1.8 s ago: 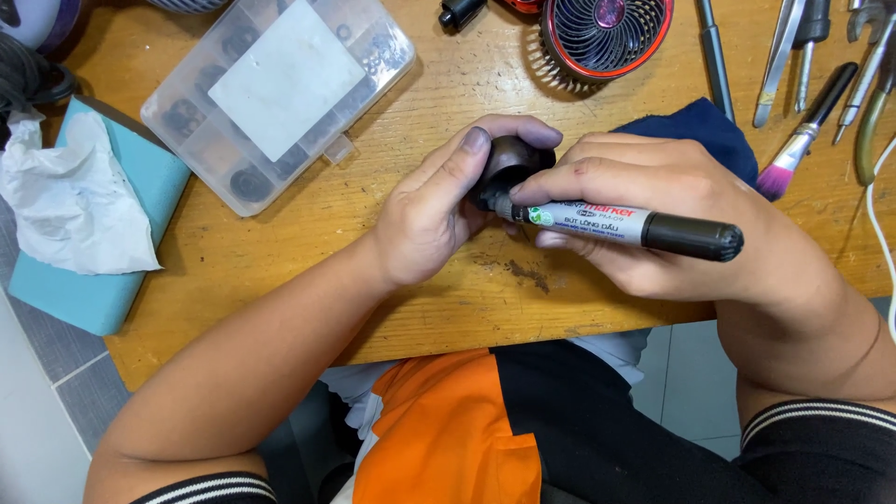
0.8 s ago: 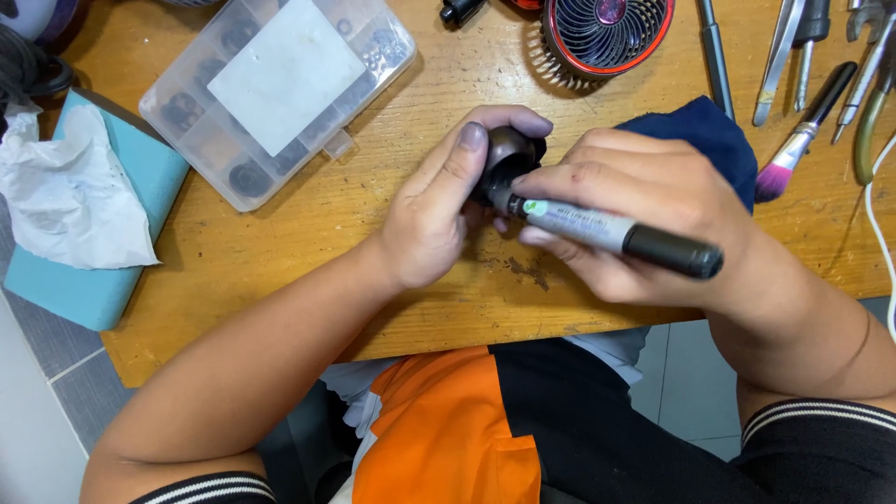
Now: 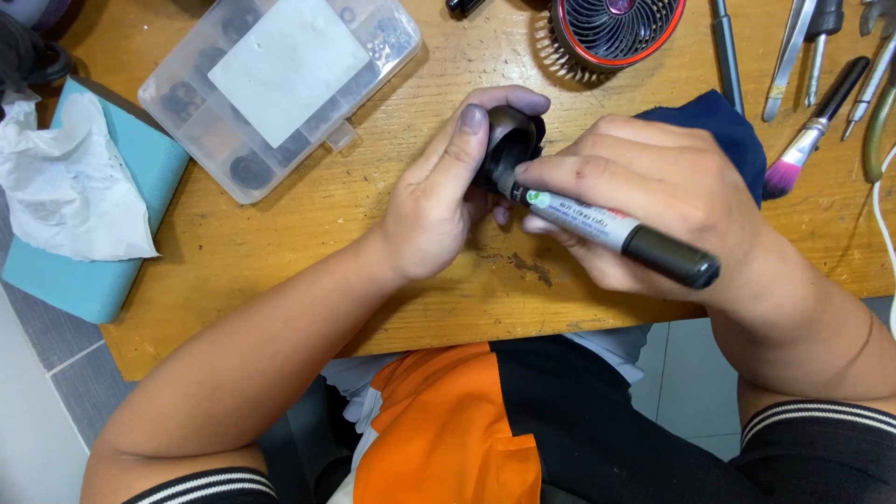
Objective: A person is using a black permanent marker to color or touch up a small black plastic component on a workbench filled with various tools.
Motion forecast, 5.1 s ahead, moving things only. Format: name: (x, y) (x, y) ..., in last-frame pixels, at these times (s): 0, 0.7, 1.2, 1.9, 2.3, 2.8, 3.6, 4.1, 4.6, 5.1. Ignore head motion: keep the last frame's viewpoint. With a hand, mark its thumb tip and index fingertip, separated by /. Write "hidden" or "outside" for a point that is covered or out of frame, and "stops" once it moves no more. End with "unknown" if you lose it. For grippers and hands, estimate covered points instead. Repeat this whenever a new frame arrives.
black permanent marker: (608, 228) (607, 222) (617, 202) (594, 198) (629, 186) (612, 200) (597, 195) (615, 199) (574, 225) (605, 201)
left hand: (475, 114)/(540, 110) (470, 101)/(534, 102) (472, 103)/(532, 105) (471, 107)/(533, 107) (480, 118)/(540, 123) (481, 105)/(543, 129) (481, 102)/(536, 122) (490, 109)/(543, 133) (481, 106)/(535, 129) (492, 120)/(541, 134)
right hand: (521, 214)/(520, 185) (537, 199)/(516, 173) (538, 191)/(523, 162) (539, 186)/(548, 152) (556, 191)/(568, 153) (549, 183)/(563, 148) (542, 184)/(553, 142) (554, 205)/(549, 165) (530, 206)/(535, 172) (540, 219)/(547, 156)

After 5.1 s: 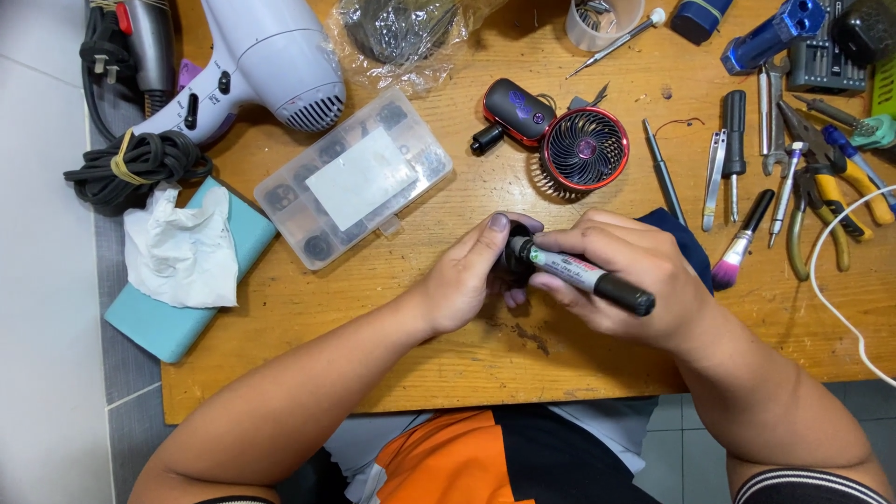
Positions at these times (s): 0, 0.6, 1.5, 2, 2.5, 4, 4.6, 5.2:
black permanent marker: (581, 274) (605, 248) (607, 274) (596, 283) (601, 276) (565, 287) (585, 280) (594, 255)
small black rounded plastic housing: (512, 252) (522, 243) (531, 250) (530, 243) (528, 234) (522, 225) (523, 228) (515, 224)
left hand: (500, 219)/(537, 232) (502, 227)/(553, 210) (511, 239)/(559, 228) (511, 239)/(552, 213) (513, 243)/(541, 197) (508, 234)/(524, 181) (517, 235)/(541, 198) (511, 223)/(533, 213)
right hand: (535, 286)/(539, 242) (560, 266)/(550, 238) (556, 294)/(548, 265) (542, 296)/(541, 259) (540, 279)/(551, 246) (516, 284)/(529, 260) (530, 281)/(537, 247) (538, 263)/(547, 238)

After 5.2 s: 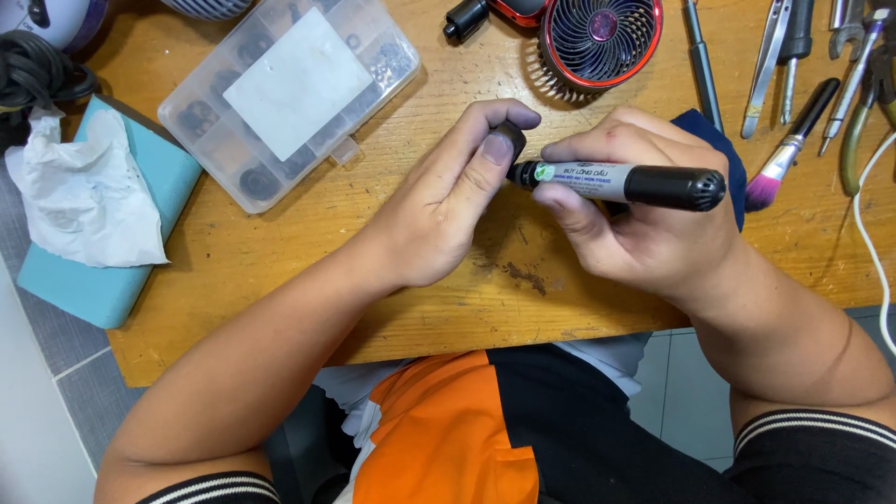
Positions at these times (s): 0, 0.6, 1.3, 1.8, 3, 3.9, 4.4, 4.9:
black permanent marker: (613, 182) (616, 169) (623, 151) (607, 187) (652, 178) (610, 200) (614, 178) (634, 177)
small black rounded plastic housing: (508, 144) (511, 146) (513, 154) (510, 153) (490, 162) (494, 176) (491, 167) (491, 165)
left hand: (503, 143)/(532, 127) (496, 140)/(533, 123) (496, 145)/(538, 134) (492, 139)/(536, 129) (460, 110)/(544, 153) (467, 117)/(521, 208) (456, 110)/(526, 192) (455, 107)/(547, 181)
right hand: (539, 197)/(551, 160) (544, 187)/(562, 145) (551, 174)/(551, 155) (533, 206)/(538, 164) (581, 202)/(560, 151) (544, 229)/(538, 188) (549, 202)/(545, 159) (566, 198)/(560, 156)

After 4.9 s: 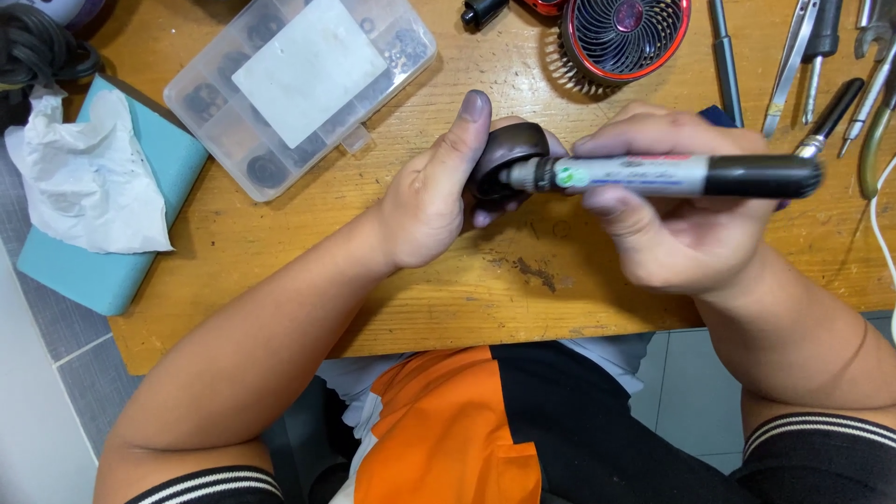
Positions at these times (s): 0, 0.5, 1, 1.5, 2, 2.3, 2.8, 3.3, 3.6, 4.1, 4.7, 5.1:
black permanent marker: (658, 175) (638, 221) (802, 112) (727, 221) (699, 223) (679, 242) (697, 229) (671, 225) (688, 218) (700, 211) (684, 225) (679, 229)
small black rounded plastic housing: (508, 158) (520, 176) (531, 152) (532, 157) (532, 154) (533, 152) (534, 152) (536, 152) (540, 158) (531, 151) (516, 149) (519, 143)
left hand: (475, 97)/(563, 176) (495, 116)/(565, 201) (527, 202)/(529, 97) (539, 216)/(545, 112) (543, 215)/(551, 99) (540, 211)/(549, 95) (538, 214)/(554, 94) (538, 218)/(551, 95) (545, 226)/(554, 105) (547, 212)/(511, 124) (528, 192)/(484, 126) (532, 205)/(488, 120)
right hand: (586, 194)/(579, 151) (562, 240)/(559, 190) (753, 111)/(734, 77) (627, 235)/(639, 165) (607, 231)/(622, 177) (592, 228)/(614, 188) (602, 233)/(616, 180) (582, 231)/(598, 185) (602, 230)/(601, 173) (602, 219)/(611, 167) (621, 240)/(608, 181) (627, 247)/(610, 189)

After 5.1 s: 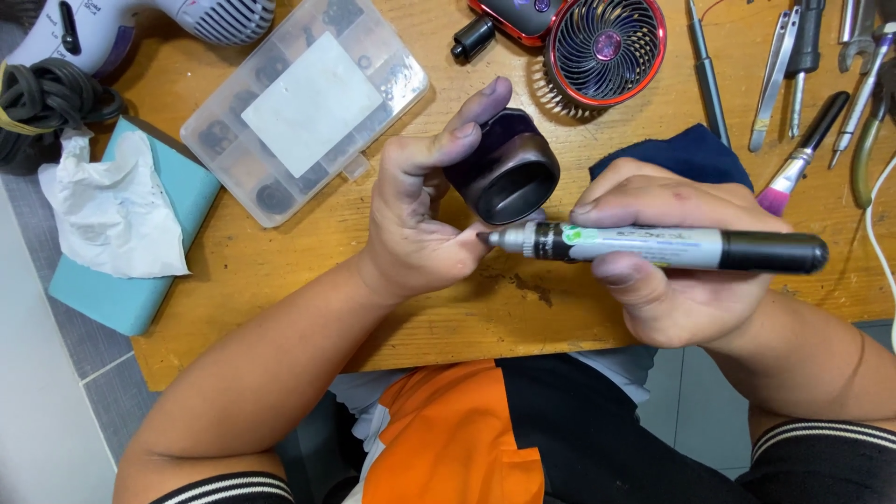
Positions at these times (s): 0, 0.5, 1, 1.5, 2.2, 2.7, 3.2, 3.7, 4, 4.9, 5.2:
black permanent marker: (652, 246) (654, 256) (676, 228) (749, 199) (643, 234) (638, 218) (685, 191) (651, 237) (639, 248) (659, 227) (673, 219)
small black rounded plastic housing: (503, 168) (508, 166) (517, 173) (512, 203) (515, 193) (513, 188) (489, 158) (498, 157) (505, 159) (511, 170) (501, 194)
left hand: (519, 224)/(471, 148) (511, 204)/(487, 144) (521, 209)/(500, 153) (513, 240)/(523, 136) (506, 184)/(528, 172) (508, 170)/(530, 183) (472, 147)/(509, 125) (496, 201)/(497, 96) (514, 215)/(497, 102) (515, 215)/(503, 89) (488, 201)/(522, 101)
right hand: (604, 264)/(588, 210) (580, 264)/(581, 211) (599, 244)/(593, 193) (699, 226)/(690, 136) (565, 260)/(574, 194) (565, 245)/(570, 193) (627, 207)/(604, 162) (595, 243)/(610, 178) (589, 251)/(597, 194) (596, 223)/(610, 171) (616, 237)/(607, 178)

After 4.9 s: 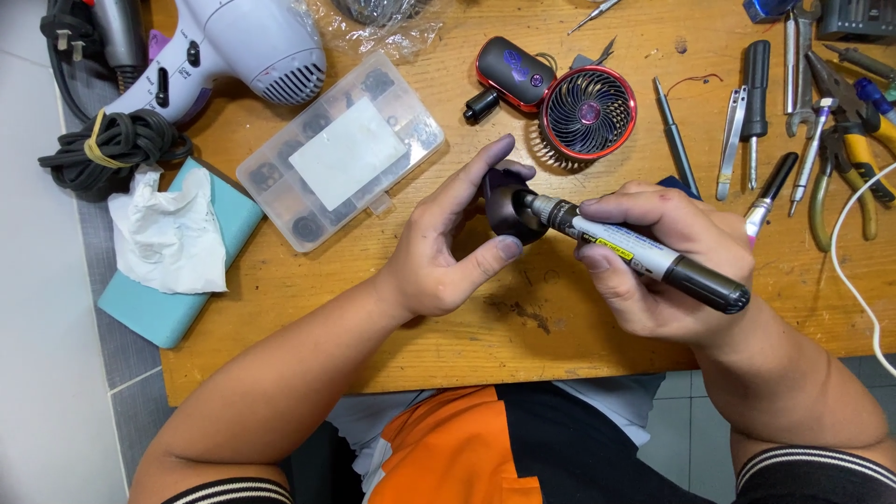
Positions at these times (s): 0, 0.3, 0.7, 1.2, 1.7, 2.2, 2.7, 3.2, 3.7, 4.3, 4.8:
black permanent marker: (634, 252) (644, 244) (660, 210) (649, 236) (639, 235) (652, 222) (604, 227) (608, 206) (598, 227) (596, 207) (598, 185)
small black rounded plastic housing: (512, 206) (504, 225) (506, 192) (493, 197) (482, 202) (484, 204) (509, 202) (512, 201) (513, 210) (506, 204) (504, 211)
left hand: (516, 243)/(506, 143) (493, 228)/(521, 153) (493, 201)/(518, 156) (473, 181)/(499, 208) (440, 173)/(522, 198) (446, 184)/(517, 194) (489, 200)/(518, 211) (493, 190)/(502, 227) (494, 199)/(508, 232) (487, 195)/(509, 224) (478, 204)/(514, 224)
right hand: (583, 248)/(593, 208) (598, 258)/(590, 213) (624, 219)/(620, 182) (624, 245)/(582, 215) (596, 257)/(577, 207) (583, 241)/(578, 196) (534, 241)/(550, 202) (544, 225)/(554, 194) (532, 245)/(542, 215) (537, 224)/(544, 194) (547, 210)/(539, 198)

